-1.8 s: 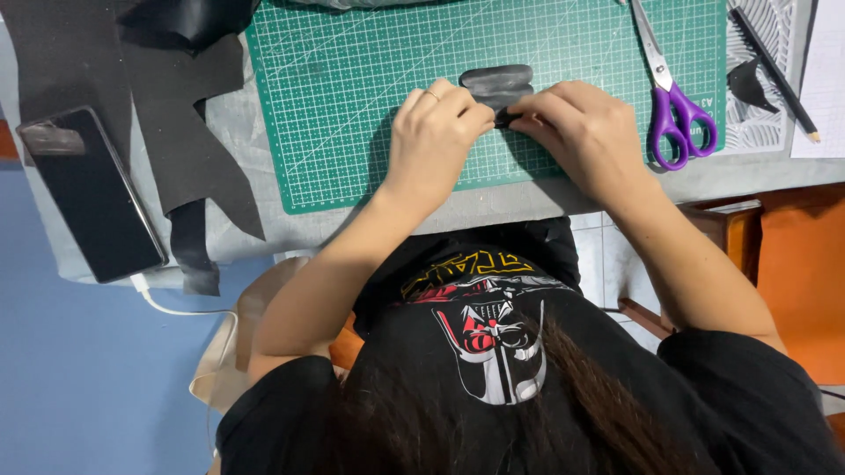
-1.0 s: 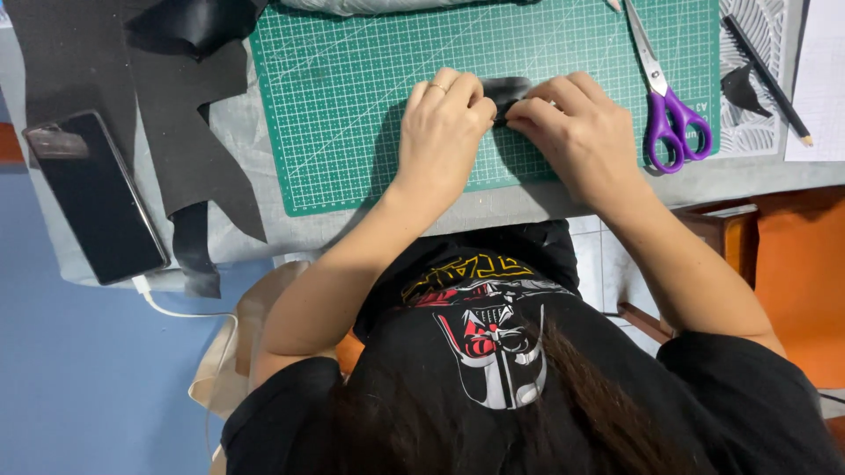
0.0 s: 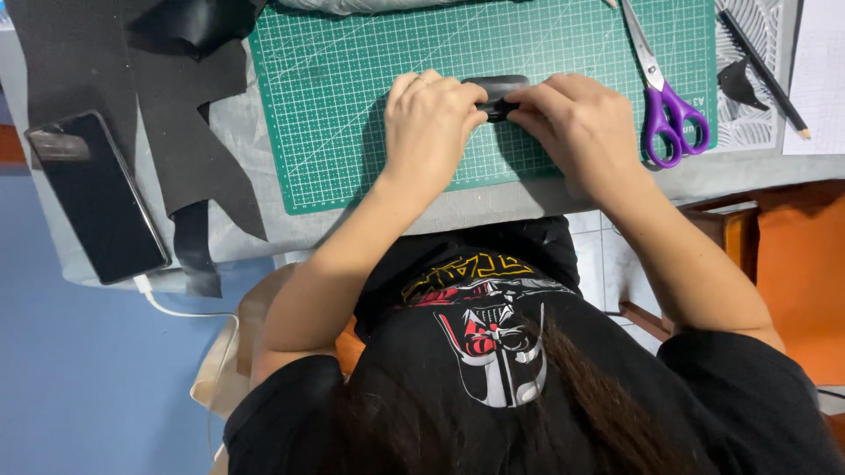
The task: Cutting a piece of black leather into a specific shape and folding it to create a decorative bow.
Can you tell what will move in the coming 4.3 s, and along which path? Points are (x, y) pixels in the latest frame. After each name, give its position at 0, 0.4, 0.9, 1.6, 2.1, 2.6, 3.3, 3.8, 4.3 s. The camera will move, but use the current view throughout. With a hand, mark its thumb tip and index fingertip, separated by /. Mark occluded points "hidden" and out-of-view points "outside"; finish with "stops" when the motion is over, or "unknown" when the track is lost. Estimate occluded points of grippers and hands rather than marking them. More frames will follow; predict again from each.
left hand: (479, 112)/(479, 98) (485, 111)/(485, 100) (484, 105)/(480, 109) (481, 110)/(482, 96) (483, 120)/(482, 110) (478, 119)/(481, 120) (484, 115)/(484, 103) stops

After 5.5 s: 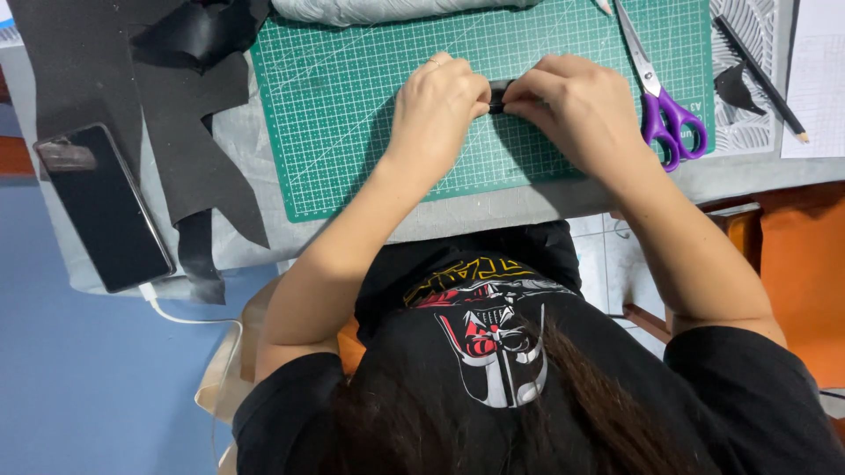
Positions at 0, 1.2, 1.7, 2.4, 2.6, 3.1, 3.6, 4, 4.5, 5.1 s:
black leather bow piece: (498, 96) (506, 97) (506, 100) (463, 81) (296, 88) (299, 159) (414, 52) (415, 40) (414, 30) (467, 28)
left hand: (482, 105)/(477, 103) (497, 104)/(492, 96) (478, 95)/(487, 91) (447, 91)/(449, 85) (304, 116)/(299, 89) (308, 178)/(312, 159) (407, 74)/(417, 43) (410, 62)/(428, 55) (410, 48)/(425, 33) (455, 43)/(458, 40)
right hand: (517, 104)/(517, 98) (515, 104)/(518, 90) (575, 79)/(582, 59) (592, 66)/(599, 56) (575, 42)/(585, 28) (442, 94)/(449, 64) (444, 57)/(447, 46) (615, 15)/(605, 8) (756, 105)/(747, 111) (496, 93)/(510, 27)

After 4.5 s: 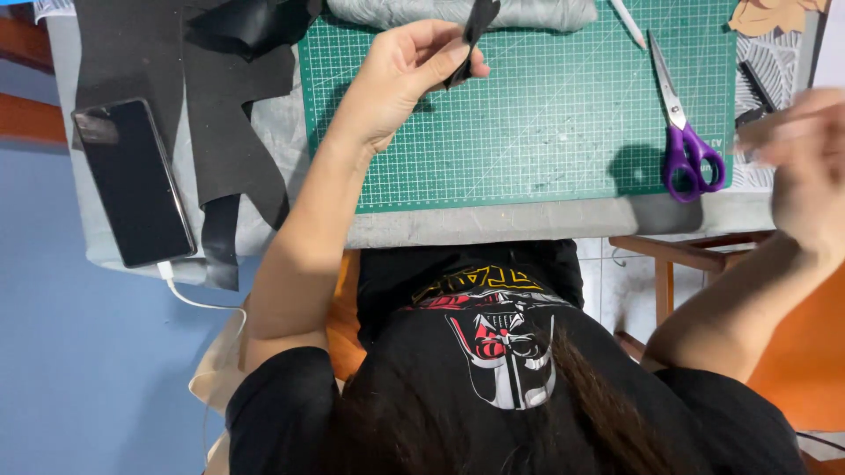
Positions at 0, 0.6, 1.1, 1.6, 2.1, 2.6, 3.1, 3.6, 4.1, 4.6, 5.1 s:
black leather bow piece: (473, 37) (528, 38) (550, 36) (574, 85) (560, 99) (581, 107) (580, 97) (562, 90) (556, 96) (560, 100) (568, 102)
left hand: (467, 53)/(481, 41) (515, 51)/(517, 48) (526, 56)/(524, 47) (549, 83)/(551, 71) (528, 85)/(532, 82) (550, 101)/(550, 95) (548, 94)/(549, 87) (531, 84)/(531, 79) (531, 100)/(533, 90) (536, 103)/(539, 93) (538, 104)/(541, 95)
right hand: (779, 137)/(769, 142) (545, 101)/(565, 41) (524, 94)/(530, 83) (562, 12)/(585, 0) (547, 19)/(560, 16) (568, 37)/(583, 38) (545, 91)/(546, 83) (532, 90)/(549, 108) (538, 141)/(533, 148) (539, 129)/(542, 133) (540, 131)/(551, 135)

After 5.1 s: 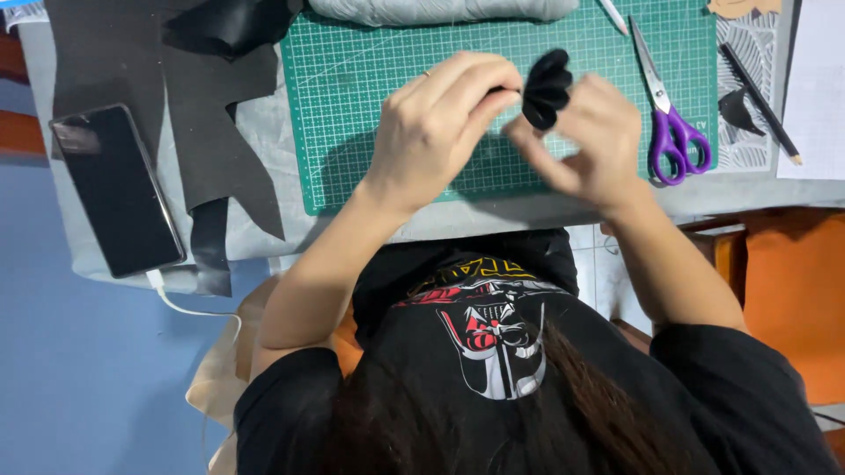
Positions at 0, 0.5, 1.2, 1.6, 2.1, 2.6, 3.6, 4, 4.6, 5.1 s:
black leather bow piece: (541, 90) (533, 83) (494, 65) (497, 51) (525, 90) (492, 138) (489, 155) stops
left hand: (511, 94)/(512, 85) (513, 93)/(514, 77) (483, 80)/(489, 56) (481, 75)/(497, 59) (501, 100)/(499, 88) (479, 141)/(487, 142) (467, 143)/(468, 145) (483, 143)/(477, 148) (484, 154)/(482, 149) (478, 153)/(476, 152)
right hand: (518, 121)/(529, 125) (524, 94)/(538, 94) (495, 87)/(512, 81) (528, 65)/(539, 56) (525, 88)/(524, 72) (501, 139)/(502, 134) (499, 178)/(501, 173) (498, 178)/(499, 170) (497, 137)/(504, 134) (497, 151)/(521, 120)

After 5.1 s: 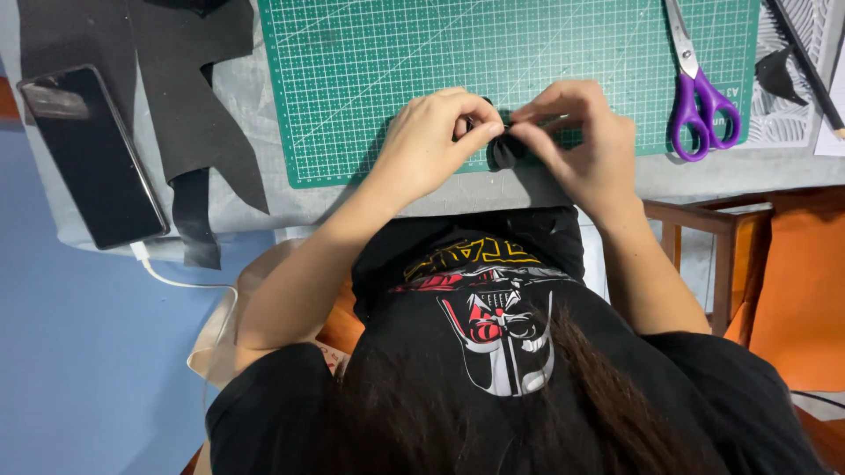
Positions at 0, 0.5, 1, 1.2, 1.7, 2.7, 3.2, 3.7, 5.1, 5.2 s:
left hand: (493, 131)/(491, 130) (486, 129)/(486, 132) (491, 125)/(491, 122) (492, 126)/(490, 131) (491, 130)/(489, 129) (460, 117)/(466, 106) (491, 135)/(492, 140) (487, 135)/(494, 132) (484, 132)/(483, 134) (488, 132)/(485, 135)
right hand: (514, 131)/(544, 97) (514, 122)/(509, 120) (511, 127)/(514, 121) (513, 128)/(517, 125) (489, 156)/(519, 137) (505, 154)/(507, 152) (515, 151)/(507, 144) (520, 115)/(518, 109) (506, 130)/(508, 127) (506, 129)/(508, 127)

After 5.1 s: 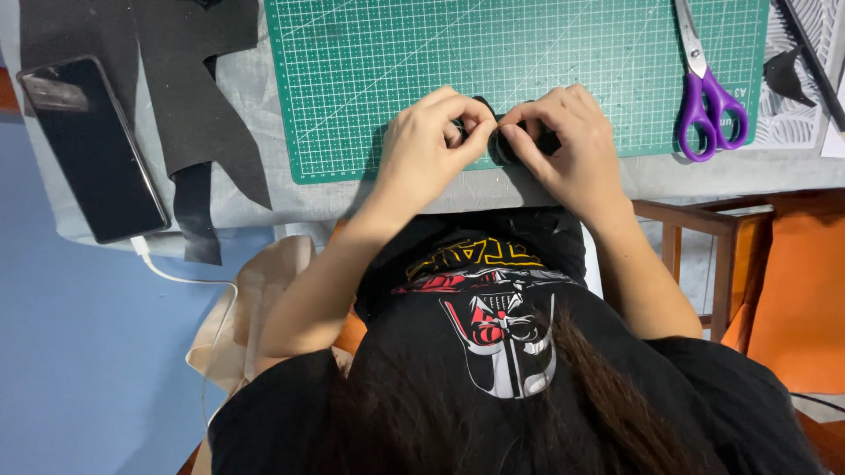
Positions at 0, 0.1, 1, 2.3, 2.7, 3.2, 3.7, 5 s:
left hand: (486, 129)/(485, 131) (490, 129)/(487, 133) (488, 131)/(486, 134) (488, 132)/(486, 137) (490, 131)/(487, 135) (490, 130)/(486, 136) (491, 130)/(486, 137) (511, 145)/(510, 140)
right hand: (508, 128)/(510, 125) (508, 126)/(510, 124) (505, 135)/(511, 129) (511, 136)/(516, 131) (513, 144)/(524, 134) (519, 139)/(528, 133) (513, 142)/(526, 139) (524, 160)/(522, 151)

